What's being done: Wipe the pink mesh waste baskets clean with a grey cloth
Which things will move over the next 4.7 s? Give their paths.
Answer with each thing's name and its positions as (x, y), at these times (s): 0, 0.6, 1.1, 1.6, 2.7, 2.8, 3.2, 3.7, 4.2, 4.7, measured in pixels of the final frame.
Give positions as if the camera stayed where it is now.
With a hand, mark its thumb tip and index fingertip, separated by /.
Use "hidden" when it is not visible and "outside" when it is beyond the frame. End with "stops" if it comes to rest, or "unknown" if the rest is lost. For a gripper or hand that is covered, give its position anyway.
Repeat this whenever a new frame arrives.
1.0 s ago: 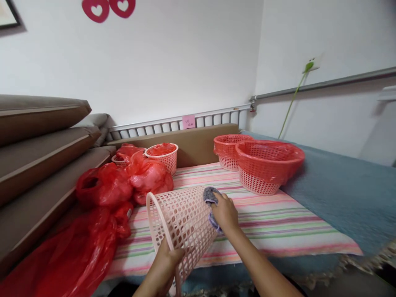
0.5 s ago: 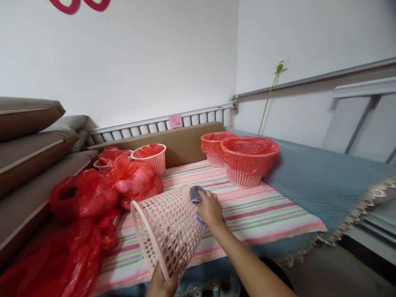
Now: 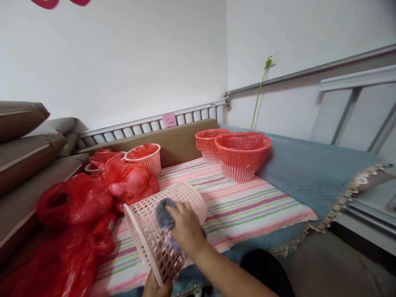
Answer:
pink mesh waste basket: (162, 226) (164, 228) (160, 230) (167, 221) (163, 229) (164, 228) (165, 219) (165, 216) (163, 231) (166, 217)
grey cloth: (166, 218) (195, 196) (180, 203) (157, 231) (175, 210) (193, 197) (159, 225) (149, 234) (191, 203) (153, 235)
left hand: (175, 267)/(170, 244) (171, 252)/(166, 227) (173, 263)/(171, 240) (175, 275)/(175, 259) (171, 261)/(166, 236) (172, 260)/(167, 234) (169, 265)/(167, 241) (171, 268)/(170, 245) (162, 245)/(152, 220) (171, 263)/(169, 241)
right hand: (175, 219)/(166, 207) (198, 199)/(195, 188) (187, 208)/(180, 195) (168, 232)/(156, 217) (184, 213)/(175, 201) (195, 202)/(190, 190) (168, 229)/(157, 213) (159, 239)/(147, 221) (197, 208)/(191, 194) (162, 241)/(147, 224)

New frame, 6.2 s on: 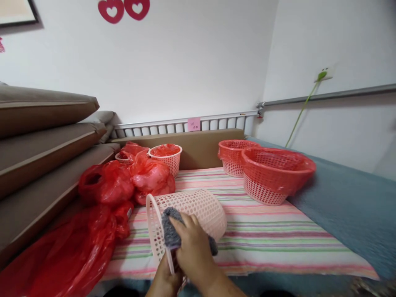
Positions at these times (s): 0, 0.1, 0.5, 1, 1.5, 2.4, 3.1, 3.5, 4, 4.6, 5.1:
pink mesh waste basket: (187, 218) (182, 232) (179, 234) (183, 232) (188, 220) (189, 221) (191, 219) (186, 234) (189, 219) (189, 218) (185, 237)
grey cloth: (173, 229) (190, 217) (211, 213) (214, 210) (176, 230) (174, 230) (173, 225) (215, 210) (177, 232) (177, 240) (214, 214)
left hand: (191, 264)/(187, 238) (191, 268)/(188, 241) (188, 253)/(184, 220) (191, 259)/(184, 231) (189, 267)/(185, 244) (193, 268)/(187, 242) (193, 271)/(190, 249) (192, 252)/(182, 222) (201, 270)/(192, 238) (198, 271)/(192, 248) (195, 252)/(180, 222)
right hand: (184, 239)/(169, 216) (202, 226)/(189, 208) (212, 220)/(206, 203) (218, 215)/(212, 200) (188, 239)/(174, 216) (184, 240)/(173, 216) (182, 236)/(173, 211) (221, 215)/(217, 200) (184, 247)/(172, 220) (190, 247)/(178, 219) (218, 219)/(214, 203)

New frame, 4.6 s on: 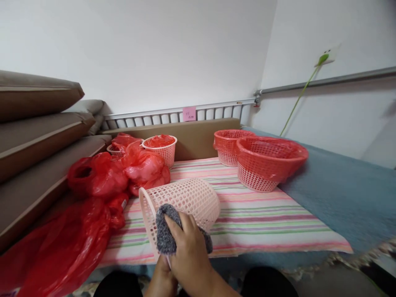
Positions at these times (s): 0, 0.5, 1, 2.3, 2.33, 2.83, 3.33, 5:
pink mesh waste basket: (181, 208) (176, 226) hidden (175, 218) (175, 218) (177, 223) (178, 218) hidden
grey cloth: (168, 229) (206, 202) (169, 224) (195, 205) (195, 205) (195, 211) (178, 209) (173, 213)
left hand: (188, 257)/(183, 236) (185, 240)/(172, 212) unknown
right hand: (181, 235)/(169, 210) (210, 207)/(206, 192) (180, 233)/(168, 208) (196, 190)/(198, 176) (197, 190)/(200, 174) (198, 211)/(196, 189) (193, 219)/(184, 194) (188, 226)/(172, 207)

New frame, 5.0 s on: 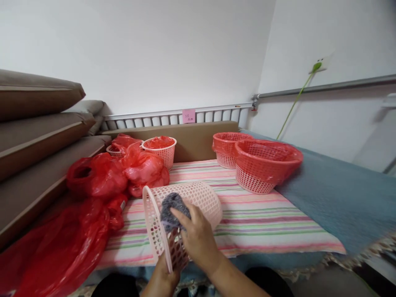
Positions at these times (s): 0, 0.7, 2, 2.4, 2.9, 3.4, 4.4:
pink mesh waste basket: hidden (176, 219) (179, 220) (178, 221) (178, 221) (183, 211) (183, 214)
grey cloth: (173, 213) (209, 203) (213, 202) (213, 208) (210, 200) (170, 216) (175, 215)
right hand: (188, 226)/(173, 207) (208, 201)/(211, 191) (212, 200)/(210, 189) (212, 201)/(210, 191) (211, 202)/(208, 190) (179, 224)/(172, 205) (184, 222)/(177, 203)

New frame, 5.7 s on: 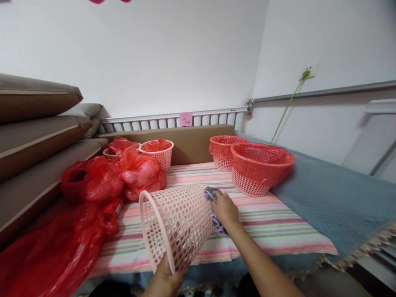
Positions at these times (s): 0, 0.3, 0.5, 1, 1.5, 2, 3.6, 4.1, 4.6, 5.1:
pink mesh waste basket: (176, 225) (178, 213) (174, 227) (176, 221) (180, 224) (181, 214) (175, 222) (172, 229) (174, 232) (173, 217)
grey cloth: (213, 205) (163, 219) (193, 202) (170, 212) (211, 205) (168, 220) (166, 218) (196, 214) (208, 204) (154, 231)
left hand: (189, 257)/(188, 233) (185, 262)/(185, 242) (186, 265)/(186, 241) (183, 264)/(183, 241) (176, 236)/(168, 207) (182, 257)/(179, 229) (180, 268)/(181, 244) (178, 250)/(169, 215) (180, 269)/(179, 237) (171, 252)/(171, 239)
right hand: (212, 201)/(211, 191) (165, 232)/(160, 211) (198, 207)/(195, 195) (178, 217)/(173, 202) (214, 207)/(212, 195) (178, 229)/(170, 209) (175, 224)/(168, 205) (196, 219)/(192, 203) (208, 208)/(204, 195) (163, 245)/(154, 221)

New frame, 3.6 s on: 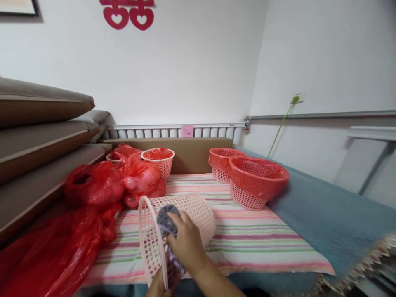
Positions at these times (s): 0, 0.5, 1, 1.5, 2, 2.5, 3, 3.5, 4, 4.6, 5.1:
pink mesh waste basket: (176, 230) (174, 235) (176, 239) (175, 224) (173, 243) (172, 242) (173, 234) (175, 242) (179, 230) (180, 227) (178, 240)
grey cloth: (168, 224) (197, 223) (208, 214) (157, 235) (202, 218) (201, 216) (171, 229) (210, 217) (169, 236) (165, 232) (210, 214)
left hand: (179, 277)/(180, 253) (179, 255)/(171, 222) (181, 275)/(180, 245) (173, 259)/(172, 246) (177, 254)/(171, 223) (185, 271)/(180, 243) (183, 271)/(180, 245) (180, 259)/(173, 224) (183, 266)/(178, 239) (184, 274)/(180, 246) (179, 256)/(166, 223)
right hand: (177, 231)/(171, 211) (197, 227)/(193, 212) (208, 218)/(205, 205) (166, 250)/(158, 225) (204, 222)/(201, 207) (204, 219)/(200, 206) (178, 238)/(172, 218) (213, 219)/(211, 208) (176, 246)/(169, 223) (170, 243)/(164, 221) (212, 216)/(210, 205)

